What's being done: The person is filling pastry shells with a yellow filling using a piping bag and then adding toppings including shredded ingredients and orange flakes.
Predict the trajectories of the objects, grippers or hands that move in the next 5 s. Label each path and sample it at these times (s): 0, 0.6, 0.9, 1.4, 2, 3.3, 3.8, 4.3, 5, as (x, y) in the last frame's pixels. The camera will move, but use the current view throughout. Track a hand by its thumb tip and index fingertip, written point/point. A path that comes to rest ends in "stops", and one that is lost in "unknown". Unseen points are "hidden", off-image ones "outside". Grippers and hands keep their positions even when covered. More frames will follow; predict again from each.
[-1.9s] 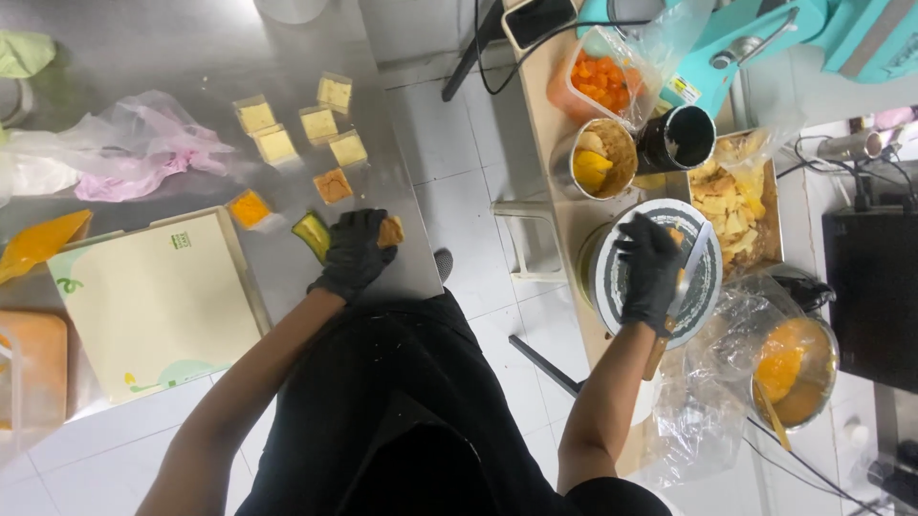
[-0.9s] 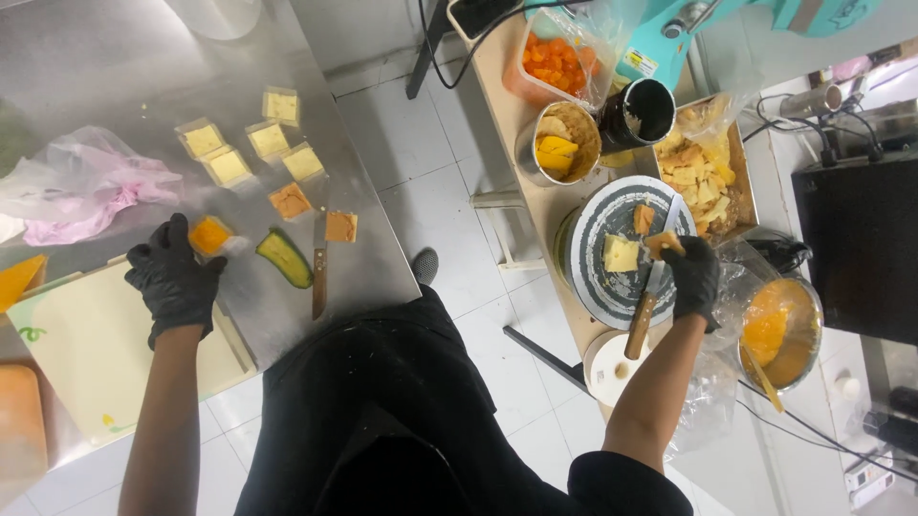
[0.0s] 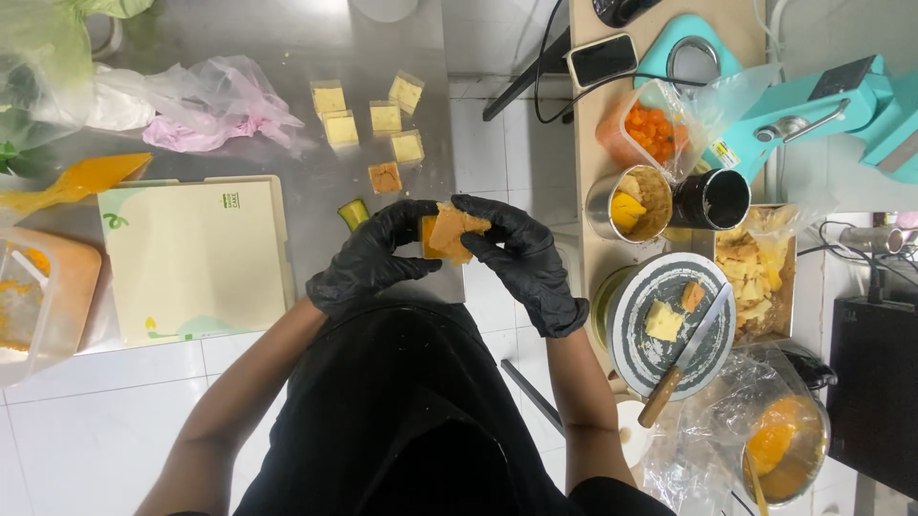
clear square dessert cup: (432, 236) (438, 246) (437, 245) (437, 242) (443, 238) (454, 256) (440, 266) (385, 247) (198, 282)
brown sponge cake slice: (456, 231) (460, 243) (456, 243) (451, 236) (451, 236) (457, 256) (442, 266) (388, 247) (172, 274)
left hand: (437, 267)/(439, 215) (444, 283)/(449, 222) (442, 282)/(449, 220) (445, 273)/(449, 210) (450, 268)/(451, 205) (459, 294)/(468, 224) (444, 297)/(457, 230) (397, 285)/(391, 215) (163, 280)/(206, 243)
right hand: (464, 242)/(464, 202) (481, 248)/(473, 215) (477, 253)/(468, 218) (472, 243)/(457, 197) (497, 255)/(457, 215) (488, 286)/(469, 244) (470, 285)/(456, 254) (412, 265)/(396, 229) (223, 263)/(183, 248)

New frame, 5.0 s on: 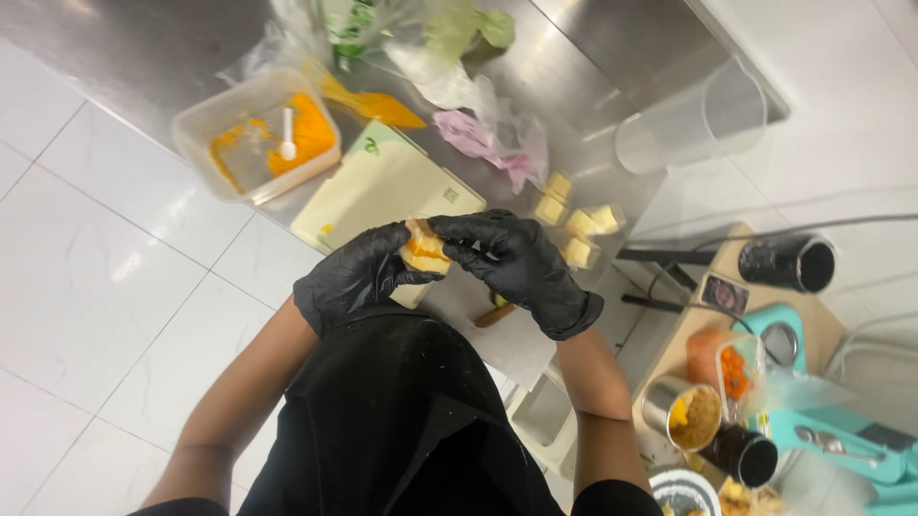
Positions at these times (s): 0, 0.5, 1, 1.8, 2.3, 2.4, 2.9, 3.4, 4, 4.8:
clear square dessert cup: (425, 249) (273, 169) (243, 119) (422, 184) (441, 198) (441, 202) (443, 205) (450, 190) (445, 190) (446, 200)
brown sponge cake slice: (422, 234) (361, 207) (344, 186) (449, 260) (457, 277) (456, 279) (454, 277) (457, 273) hidden hidden
piping bag of yellow filling: (373, 106) (373, 106) (378, 89) (535, 286) (513, 330) (515, 333) (516, 332) (514, 330) (521, 319) (521, 326)
left hand: (402, 228)/(433, 222) (344, 214)/(371, 200) (355, 214)/(350, 159) (441, 310)/(472, 224) (432, 307)/(469, 255) (427, 276)/(467, 254) (426, 258)/(467, 243) (426, 313)/(464, 247) stops
right hand: (451, 252)/(442, 223) (377, 215)/(356, 186) (384, 105)/(390, 87) (629, 278)/(564, 307) (616, 344)/(536, 363) (621, 353)/(537, 368) (623, 358)/(538, 372) (611, 353)/(526, 371) (606, 339)/(524, 357) (590, 342)/(524, 356)

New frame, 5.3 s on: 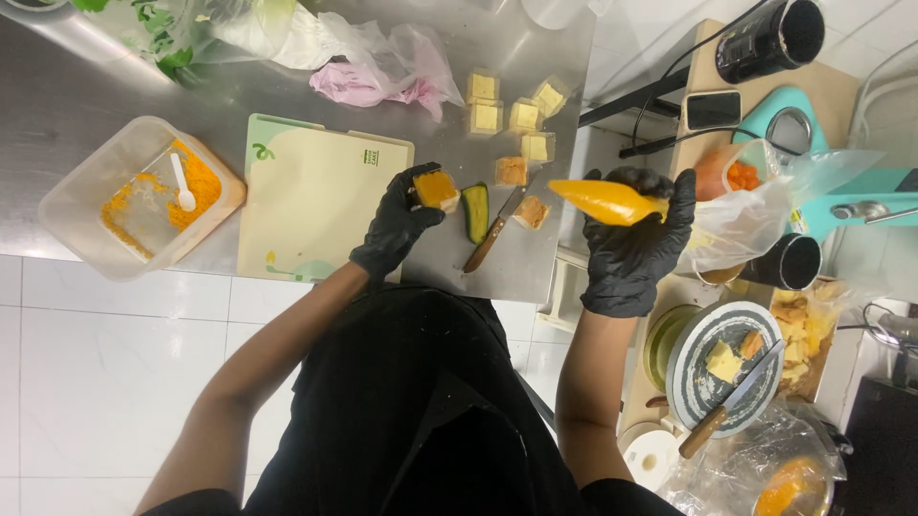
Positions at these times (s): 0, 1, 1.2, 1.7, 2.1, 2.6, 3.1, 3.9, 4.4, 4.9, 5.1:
clear square dessert cup: (436, 191) (450, 160) stops
clear square dessert cup: (511, 171) (500, 186) (530, 213) (558, 232) (558, 245) (570, 241) (577, 240) (593, 235) (473, 217) (466, 191) (466, 191)
piping bag of yellow filling: (614, 202) (595, 255) (578, 262) (575, 292) (573, 314) (578, 320) (585, 317) (593, 315) (625, 295) (593, 277) (591, 276)
left hand: (445, 222)/(438, 168) (481, 220)/(479, 175) (507, 267)/(505, 216) (506, 292)/(511, 229) (499, 297)/(507, 233) (502, 294)/(507, 231) (500, 291)/(506, 235) (502, 282)/(502, 227) (444, 247)/(429, 204) (464, 250)/(456, 198) (493, 230)/(520, 189)
right hand: (694, 184)/(666, 196) (670, 236)/(642, 250) (667, 264)/(626, 263) (687, 313)/(604, 331) (690, 336)/(601, 357) (695, 349)/(604, 364) (694, 351)/(598, 356) (697, 355)/(607, 354) (723, 288)/(689, 311) (657, 264)/(630, 282) (656, 265)/(626, 280)

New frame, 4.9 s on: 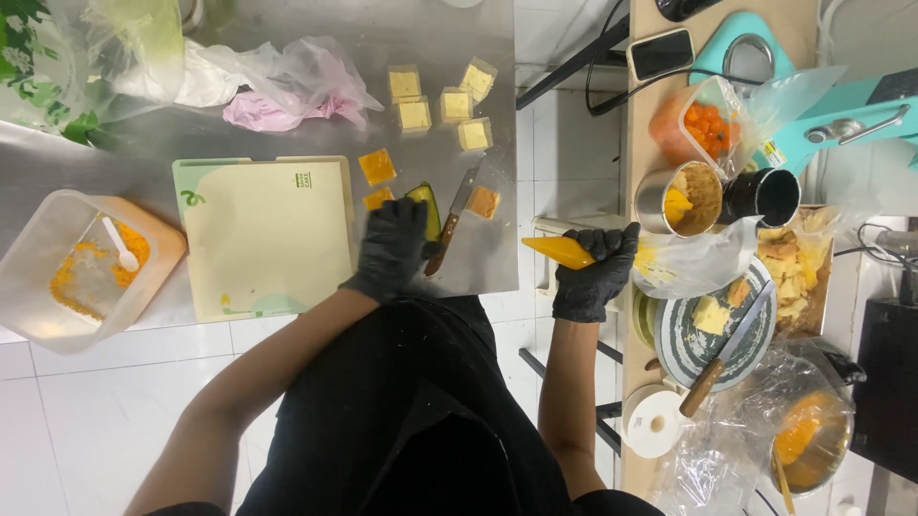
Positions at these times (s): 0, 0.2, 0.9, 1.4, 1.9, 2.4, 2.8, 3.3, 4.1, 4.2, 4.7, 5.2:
clear square dessert cup: (483, 202) (492, 204) (481, 255) (478, 274) (475, 279) (470, 282) (470, 284) (465, 283) (459, 279) (455, 276) (381, 265) (400, 252)
piping bag of yellow filling: (577, 252) (576, 252) (561, 255) (550, 289) (553, 295) (558, 296) (561, 297) (559, 298) (564, 309) (565, 298) (496, 198) (524, 151)
left hand: (440, 248)/(420, 199) (471, 221)/(488, 175) (485, 296)/(501, 218) (477, 314)/(502, 245) (468, 308)/(495, 251) (474, 311)/(498, 234) (473, 313)/(499, 234) (473, 311)/(494, 242) (467, 311)/(487, 234) (464, 308)/(483, 235) (396, 280)/(387, 245) (395, 269)/(386, 232)
right hand: (640, 228)/(614, 251) (638, 228)/(610, 250) (632, 215)/(613, 257) (661, 258)/(604, 312) (676, 281)/(604, 330) (685, 283)/(610, 332) (686, 291)/(609, 336) (672, 298)/(601, 336) (640, 315)/(606, 344) (667, 284)/(605, 324) (508, 181)/(510, 169) (477, 125)/(475, 112)

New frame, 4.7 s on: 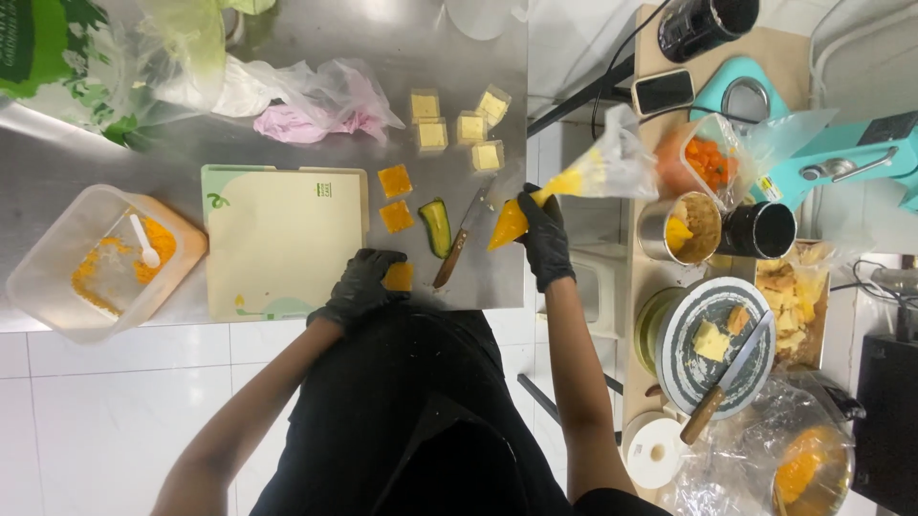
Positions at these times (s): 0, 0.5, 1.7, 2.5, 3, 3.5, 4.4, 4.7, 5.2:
clear square dessert cup: (397, 277) (398, 265) (689, 266) (702, 248) (736, 238) (753, 238) (762, 247) (762, 251) (754, 266)
piping bag of yellow filling: (516, 216) (538, 173) (873, 292) outside stops
clump of white shredded topping: hidden hidden hidden hidden (730, 212) (745, 216) (792, 248) (829, 256) (787, 261)
left hand: (408, 293)/(400, 258) (407, 282)/(400, 246) (688, 290)/(693, 257) (698, 270)/(703, 232) (728, 243)/(737, 226) (750, 228)/(758, 221) (757, 250)/(769, 229) (762, 265)/(777, 237) (755, 264)/(767, 245)
right hand: (522, 200)/(524, 189) (494, 146)/(492, 133) (775, 285)/(805, 289) (707, 189)/(713, 177) (740, 216)/(743, 210) (756, 225)/(765, 219) (807, 260)/(819, 245) (824, 279)/(855, 251) (811, 279)/(841, 262)

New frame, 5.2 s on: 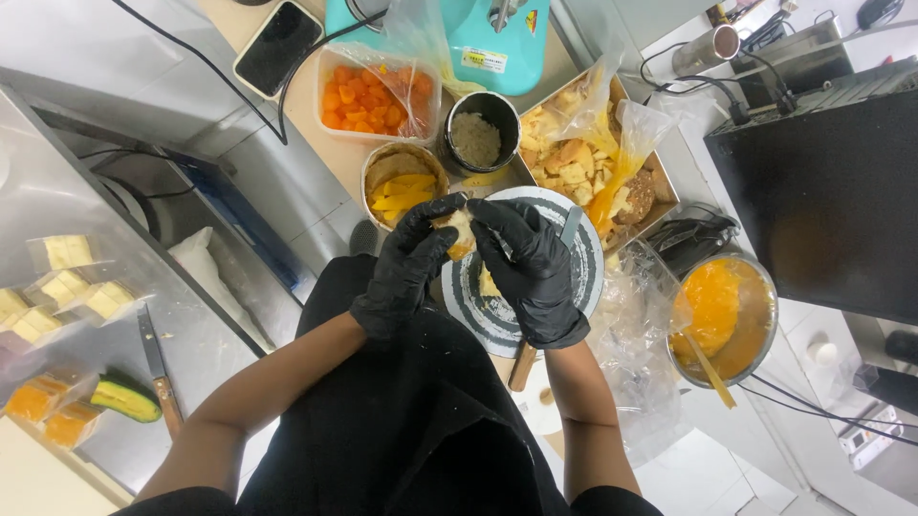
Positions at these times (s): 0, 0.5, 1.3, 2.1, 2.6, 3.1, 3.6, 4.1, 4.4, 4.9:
clear square dessert cup: (456, 238) (449, 243) (439, 247) (444, 247) (456, 255) (454, 272) (451, 265) stops
clump of white shredded topping: (459, 224) (454, 227) (441, 230) (446, 233) (462, 245) (465, 263) (458, 251) (432, 248) (446, 247) (442, 246)
left hand: (452, 237)/(454, 205) (437, 242)/(435, 218) (437, 241)/(432, 217) (447, 248)/(439, 217) (456, 267)/(456, 229) (446, 265)/(456, 241) (443, 260)/(449, 236) (439, 258)/(444, 234) stops
right hand: (477, 237)/(475, 206) (476, 243)/(483, 216) (464, 258)/(467, 229) (469, 258)/(482, 229) (483, 249)/(499, 213) (482, 254)/(483, 223) (499, 167)/(496, 138) (450, 257)/(441, 232) (453, 255)/(456, 224) (458, 252)/(462, 228)

